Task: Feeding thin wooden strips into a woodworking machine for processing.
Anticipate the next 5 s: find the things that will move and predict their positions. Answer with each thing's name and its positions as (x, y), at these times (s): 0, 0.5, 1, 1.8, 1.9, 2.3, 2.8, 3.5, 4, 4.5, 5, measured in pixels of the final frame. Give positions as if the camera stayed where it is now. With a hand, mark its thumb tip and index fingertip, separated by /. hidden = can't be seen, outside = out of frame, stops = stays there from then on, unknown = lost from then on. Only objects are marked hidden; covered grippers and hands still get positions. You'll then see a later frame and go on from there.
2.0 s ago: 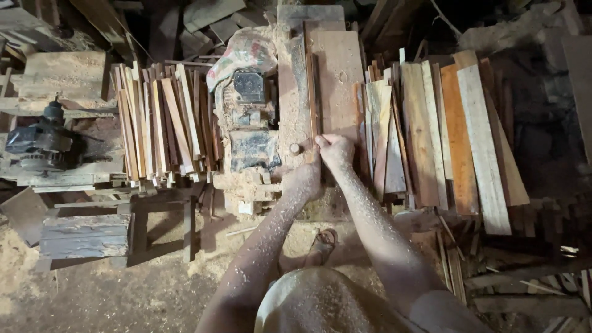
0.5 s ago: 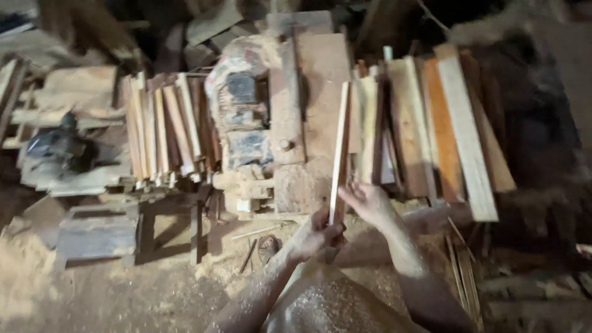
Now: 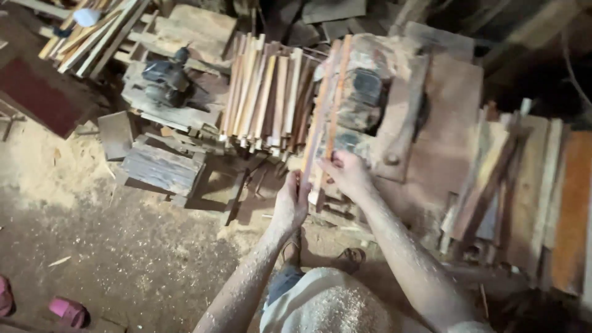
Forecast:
reddish wooden strips: (327, 120) (249, 88) (225, 90) hidden hidden hidden hidden hidden hidden hidden hidden
yellowish wooden strip: hidden hidden hidden (459, 166) (457, 166) (455, 170) (444, 174) (546, 183) (437, 170) (558, 171) (511, 185)
dark thin wood offcuts: hidden hidden hidden (495, 174) (496, 172) (492, 171) (527, 181) outside hidden hidden hidden
thin pale wood sliver: hidden hidden hidden hidden hidden hidden (566, 226) (566, 226) (482, 190) outside hidden
left hand: (307, 184)/(303, 176) (253, 141)/(246, 125) (299, 161)/(300, 156) (451, 226)/(443, 213) (452, 226)/(445, 215) (456, 232)/(450, 217) (452, 226)/(449, 218) (551, 246)/(545, 238) (444, 226)/(443, 220) (557, 244)/(555, 239) (504, 251)/(508, 244)
right hand: (318, 161)/(324, 162) (254, 116)/(265, 117) (299, 152)/(303, 141) (458, 204)/(464, 211) (463, 204)/(466, 211) (474, 203)/(472, 204) (499, 211)/(506, 206) outside (441, 215)/(442, 218) outside (521, 221)/(515, 220)

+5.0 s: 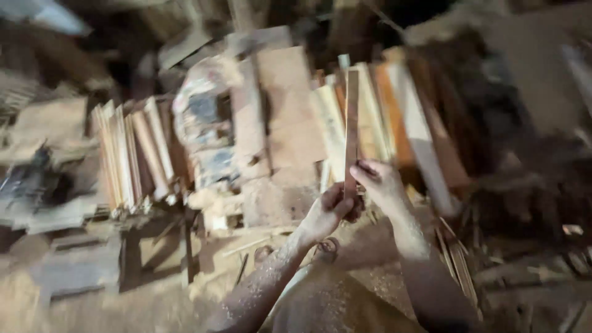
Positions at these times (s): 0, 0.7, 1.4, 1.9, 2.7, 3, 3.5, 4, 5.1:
yellowish wooden strip: (352, 134) (179, 181) (110, 156) stops
pale wooden board: (330, 130) (330, 130) (330, 130) (331, 124) (307, 164) (308, 168) (287, 180) (274, 176) (287, 179)
left hand: (351, 198)/(355, 189) (187, 226)/(188, 226) (168, 203)/(174, 196) (289, 195)/(282, 181) (314, 202)/(310, 207) (307, 209)/(308, 215) (303, 230)/(294, 221) (260, 208)/(257, 197) (295, 247)/(278, 221)
right hand: (350, 167)/(354, 166) (172, 213)/(176, 205) (156, 199)/(160, 189) (316, 164)/(325, 150) (324, 182)/(325, 177) (313, 169)/(320, 163) (279, 178)/(292, 172) (278, 183)/(273, 160) (289, 170)/(292, 167)

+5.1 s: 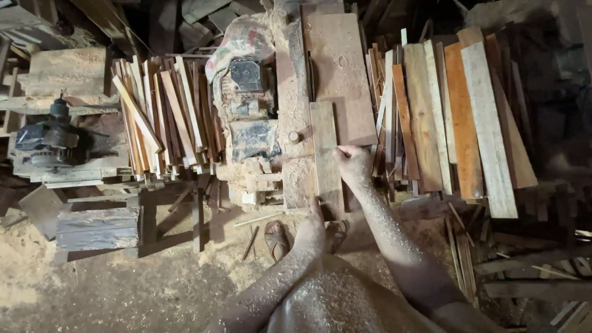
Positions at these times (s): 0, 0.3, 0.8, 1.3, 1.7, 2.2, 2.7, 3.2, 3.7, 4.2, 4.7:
pale wooden board: (327, 159) (325, 152) (322, 124) (320, 98) (326, 146) (349, 126) (325, 166) (325, 146) (320, 103) (331, 170) (387, 142)
left hand: (332, 229)/(315, 202) (323, 221)/(321, 191) (320, 193)/(320, 163) (316, 157)/(317, 133) (327, 197)/(315, 187) (331, 189)/(325, 172) (335, 221)/(323, 201) (320, 214)/(321, 178) (320, 169)/(319, 136) (336, 212)/(327, 195) (374, 163)/(368, 160)
right hand: (332, 150)/(335, 147) (332, 141)/(335, 139) (330, 117)/(333, 115) (327, 112)/(331, 110) (335, 164)/(334, 161) (348, 149)/(349, 149) (326, 153)/(331, 146) (323, 134)/(329, 129) (320, 122)/(328, 119) (336, 176)/(348, 172) (389, 147)/(395, 143)

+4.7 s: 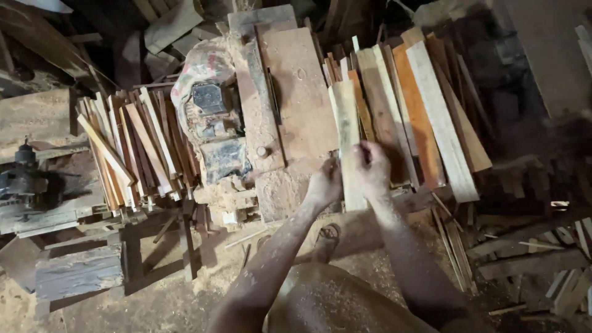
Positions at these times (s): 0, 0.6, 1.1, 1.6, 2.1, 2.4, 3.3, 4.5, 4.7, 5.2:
pale wooden board: (350, 143) (302, 179) (297, 176) (326, 163) (295, 170) (294, 164) (280, 110) (296, 179) (294, 173) (292, 155)
left hand: (343, 165)/(339, 163) (307, 214)/(309, 215) (301, 210)/(300, 211) (327, 198)/(326, 198) (302, 217)/(296, 213) (305, 231)/(291, 196) (287, 167)/(284, 141) (322, 233)/(305, 206) (312, 235)/(300, 201) (299, 220)/(296, 185)
right hand: (354, 148)/(360, 143) (308, 158)/(311, 154) (303, 158)/(306, 155) (327, 153)/(334, 149) (293, 160)/(296, 156) (293, 153)/(296, 149) (289, 129)/(292, 125) (293, 167)/(298, 163) (290, 163)/(296, 159) (289, 144)/(295, 141)

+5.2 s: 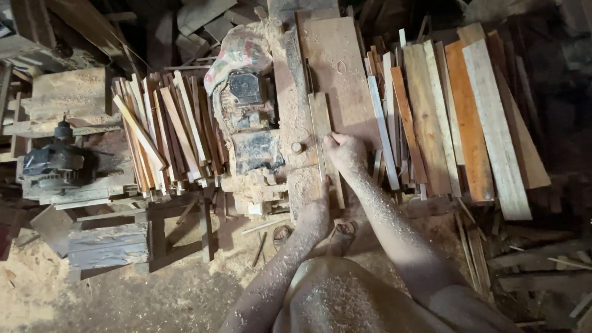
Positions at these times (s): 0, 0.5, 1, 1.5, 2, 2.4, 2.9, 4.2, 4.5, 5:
pale wooden board: (326, 150) (319, 111) (340, 166) (378, 144) (328, 170) (322, 159) (320, 137) (342, 188) (339, 160) (325, 167)
pale narrow wooden strip: hidden hidden (331, 166) (368, 135) (378, 137) stops
left hand: (329, 217)/(328, 181) (328, 174)/(323, 143) (353, 216)/(342, 209) (379, 182)/(378, 184) (346, 221)/(337, 213) (332, 232)/(328, 195) (327, 211)/(326, 178) (331, 201)/(334, 211) (350, 220)/(345, 211) (346, 230)/(328, 200)
right hand: (323, 138)/(329, 136) (319, 131)/(328, 128) (350, 177)/(357, 168) (377, 160)/(385, 151) (325, 160)/(329, 155) (319, 148)/(323, 143) (320, 157)/(323, 152) (339, 183)/(337, 172) (339, 155)/(337, 154) (319, 157)/(324, 152)

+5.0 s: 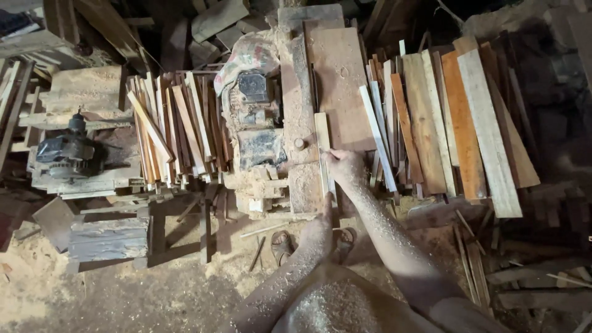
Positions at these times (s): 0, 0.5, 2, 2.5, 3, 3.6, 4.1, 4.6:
pale wooden board: (326, 165) (323, 142) (346, 169) (324, 157) (319, 108) (343, 160) (384, 162) (339, 176)
pale narrow wooden strip: hidden hidden hidden hidden hidden (333, 160) (400, 140) (399, 128)
left hand: (344, 226)/(328, 196) (328, 210)/(326, 171) (358, 216)/(353, 214) (348, 229)/(324, 197) (322, 170)/(322, 144) (351, 215)/(344, 214) (391, 179)/(388, 180) (351, 220)/(346, 216)
right hand: (320, 155)/(325, 151) (319, 137)/(324, 134) (346, 190)/(350, 193) (327, 174)/(328, 168) (321, 132)/(325, 131) (346, 183)/(347, 185) (403, 160)/(393, 170) (330, 168)/(340, 167)

